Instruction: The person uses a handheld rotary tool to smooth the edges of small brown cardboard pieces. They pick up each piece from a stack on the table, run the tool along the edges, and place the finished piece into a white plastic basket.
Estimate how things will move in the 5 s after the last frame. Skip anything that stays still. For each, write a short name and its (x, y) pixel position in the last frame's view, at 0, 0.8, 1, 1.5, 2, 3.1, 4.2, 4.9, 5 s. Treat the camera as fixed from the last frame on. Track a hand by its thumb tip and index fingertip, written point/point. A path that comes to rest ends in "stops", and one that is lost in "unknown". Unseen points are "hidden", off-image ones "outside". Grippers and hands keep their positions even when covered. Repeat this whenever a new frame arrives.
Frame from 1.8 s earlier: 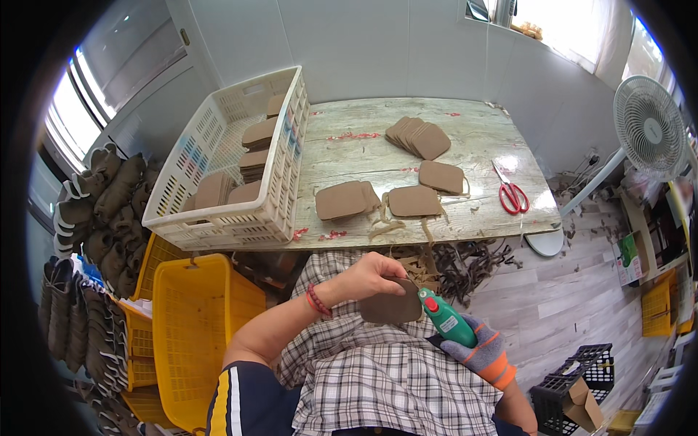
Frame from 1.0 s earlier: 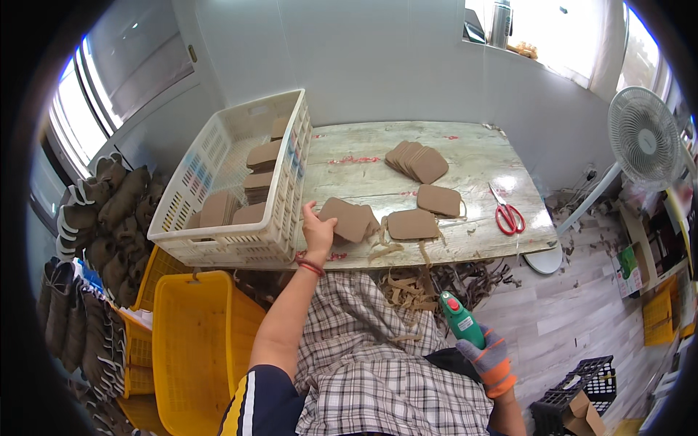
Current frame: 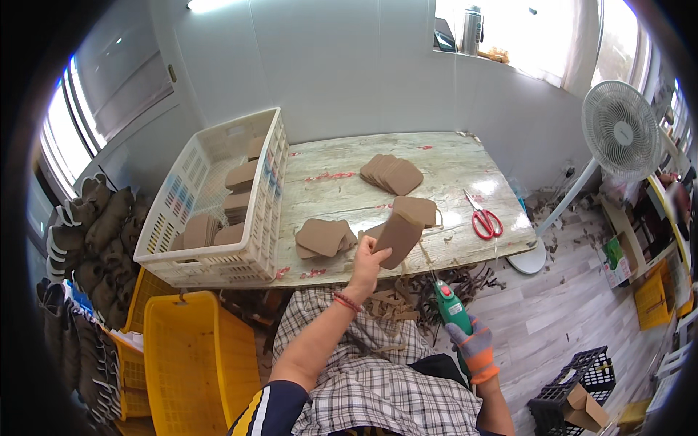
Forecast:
green electric trimming tool: (454, 312) (459, 284) (464, 280) (474, 281) (463, 309) (450, 319) (450, 308) (463, 313) (464, 313)
brown rounded piece: (397, 239) (415, 229) (424, 235) (428, 255) (415, 276) (391, 287) (330, 237) (317, 233) (317, 233)
brown rounded piece: (374, 234) (374, 234) (374, 234) (374, 234) (374, 234) (374, 234) (374, 234) (388, 274) (392, 284)
left hand: (389, 248)/(380, 248) (416, 239)/(414, 230) (426, 248)/(423, 236) (425, 266)/(425, 250) (405, 281)/(412, 266) (389, 275)/(391, 267) (324, 230)/(326, 221) (396, 278)/(391, 267) (398, 282)/(392, 272)
right hand: (447, 327)/(455, 320) (452, 300)/(461, 292) (456, 295)/(465, 287) (466, 297)/(473, 289) (459, 328)/(470, 316) (451, 335)/(453, 330) (448, 322)/(452, 317) (460, 327)/(464, 324) (462, 326)/(465, 324)

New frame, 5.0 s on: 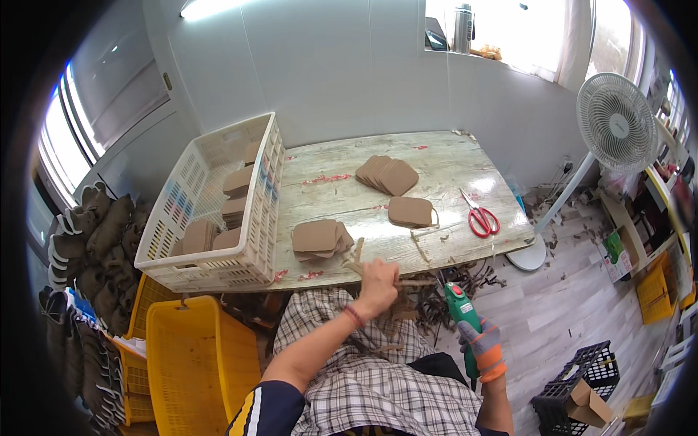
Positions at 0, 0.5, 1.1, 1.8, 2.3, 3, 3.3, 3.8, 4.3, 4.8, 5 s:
green electric trimming tool: (462, 312) (449, 298) (460, 291) (473, 300) (461, 311) (454, 320) (453, 324) (446, 326) (435, 314) (455, 312) (455, 312)
brown rounded piece: (388, 283) (393, 234) (421, 251) (423, 267) (416, 292) (397, 286) (397, 290) (400, 306) (397, 322) (318, 234) (318, 234)
left hand: (396, 282)/(390, 272) (395, 244)/(391, 235) (422, 260)/(421, 251) (416, 279)/(419, 264) (406, 300)/(416, 285) (391, 273)/(393, 268) (394, 278)/(395, 272) (403, 295)/(406, 290) (400, 302)/(405, 293) (308, 222)/(305, 205) (379, 212)/(383, 196)
right hand: (460, 325)/(464, 322) (446, 314)/(452, 309) (454, 304)/(460, 304) (470, 315)/(475, 312) (458, 329)/(465, 320) (454, 336)/(458, 331) (453, 339)/(457, 334) (444, 341)/(451, 333) (439, 330)/(444, 323) (454, 327)/(459, 326) (451, 327)/(457, 324)

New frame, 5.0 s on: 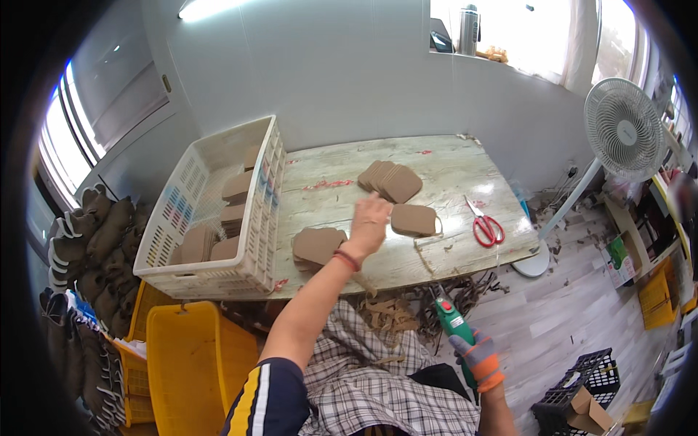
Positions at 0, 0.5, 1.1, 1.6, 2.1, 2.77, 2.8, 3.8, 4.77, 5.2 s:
green electric trimming tool: (455, 325) (454, 325) (441, 296) (453, 287) (461, 280) (464, 302) (461, 303) (440, 315) (419, 309) (445, 309)
brown rounded piece: (413, 219) (395, 248) (381, 231) (408, 229) (424, 252) (409, 265) (408, 266) (381, 285) (373, 307) (309, 243)
left hand: (377, 221)/(382, 205) (393, 259)/(385, 239) (387, 243)/(382, 235) (408, 242)/(404, 234) (426, 262)/(424, 249) (399, 274)/(405, 258) (399, 275)/(405, 259) (381, 277)/(380, 271) (374, 296)/(375, 281) (354, 246)/(350, 224)
right hand: (451, 340)/(457, 336) (451, 337)/(458, 334) (439, 313)/(448, 307) (447, 305)/(456, 298) (454, 296)/(462, 290) (460, 320)/(469, 312) (458, 321)/(468, 312) (442, 330)/(445, 329) (421, 324)/(426, 319) (445, 321)/(449, 322)

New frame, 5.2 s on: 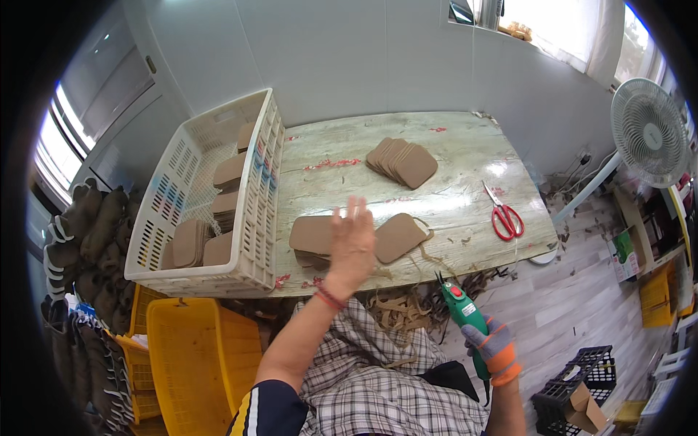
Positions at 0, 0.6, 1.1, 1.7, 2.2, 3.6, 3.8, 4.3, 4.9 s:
green electric trimming tool: (465, 312) (471, 312) (485, 302) (498, 301) (503, 311) (470, 334) (468, 337) (462, 337) (451, 324)
brown rounded piece: (398, 237) (427, 241) (442, 228) (465, 260) (455, 271) (406, 303) (409, 301) (411, 308) (409, 328)
left hand: (367, 236)/(363, 211) (416, 252)/(405, 248) (434, 237)/(433, 226) (462, 269)/(463, 256) (444, 282)/(448, 264) (402, 286)/(404, 280) (406, 288)/(408, 281) (415, 296)/(418, 290) (414, 309)/(420, 296)
right hand: (465, 327)/(468, 325) (470, 328)/(473, 323) (480, 321)/(485, 314) (490, 318)/(496, 313) (500, 329)/(502, 322) (473, 352)/(472, 347) (470, 355)/(470, 347) (463, 356)/(466, 344) (455, 345)/(457, 332)

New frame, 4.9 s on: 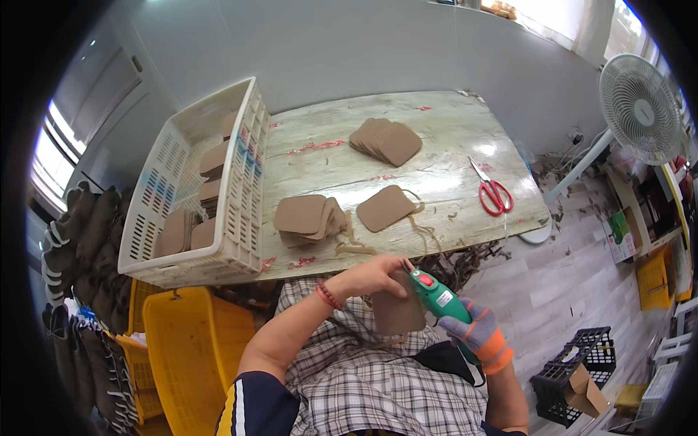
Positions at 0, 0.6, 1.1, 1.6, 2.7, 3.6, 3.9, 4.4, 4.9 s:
green electric trimming tool: (441, 301) (460, 293) (468, 294) (473, 293) (492, 312) (475, 319) (469, 323) (460, 326) (453, 319)
brown rounded piece: (398, 305) (299, 209) stops
brown rounded piece: (386, 208) (386, 208) (410, 225) (420, 223) (437, 267) (412, 281) (408, 283) (411, 301) (408, 318)
left hand: (402, 286)/(408, 272) (372, 211)/(366, 185) (411, 237)/(404, 226) (421, 238)/(420, 227) (420, 275)/(432, 256) (405, 269)/(403, 259) (404, 267)/(406, 258) (414, 289)/(417, 280) (417, 306)/(422, 293)
right hand: (444, 322)/(448, 309) (458, 312)/(464, 305) (464, 310)/(469, 306) (469, 311)/(474, 306) (489, 331)/(493, 321) (475, 339)/(475, 332) (469, 343)/(470, 335) (462, 344)/(464, 340) (455, 339)/(458, 334)

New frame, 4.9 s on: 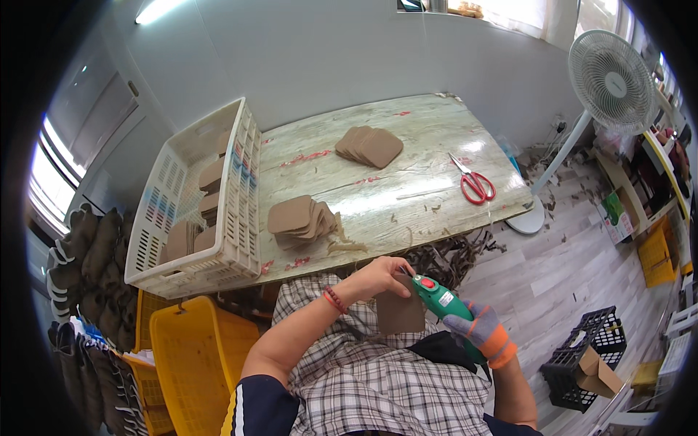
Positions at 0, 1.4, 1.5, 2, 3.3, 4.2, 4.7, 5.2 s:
green electric trimming tool: (443, 302) (457, 285) (457, 285) (460, 294) (464, 273) (472, 294) (462, 297) (453, 307)
brown rounded piece: (400, 306) (293, 216) stops
stack of brown rounded pieces: (366, 146) (393, 185) (396, 194) (390, 207) stops
brown rounded piece: (382, 148) (401, 200) (404, 210) (403, 231) (419, 231) (416, 254) (408, 280) (389, 276)
left hand: (407, 294)/(412, 282) (402, 196)/(386, 162) (405, 205)/(392, 168) (387, 243)/(384, 211) (421, 242)/(420, 227) (404, 264)/(413, 246) (397, 288)/(407, 270) (380, 267)/(379, 257)
right hand: (446, 320)/(450, 317) (455, 301)/(459, 297) (455, 301)/(460, 298) (458, 311)/(463, 305) (459, 292)/(467, 282) (469, 317)/(478, 304) (461, 317)/(466, 309) (456, 326)/(458, 320)

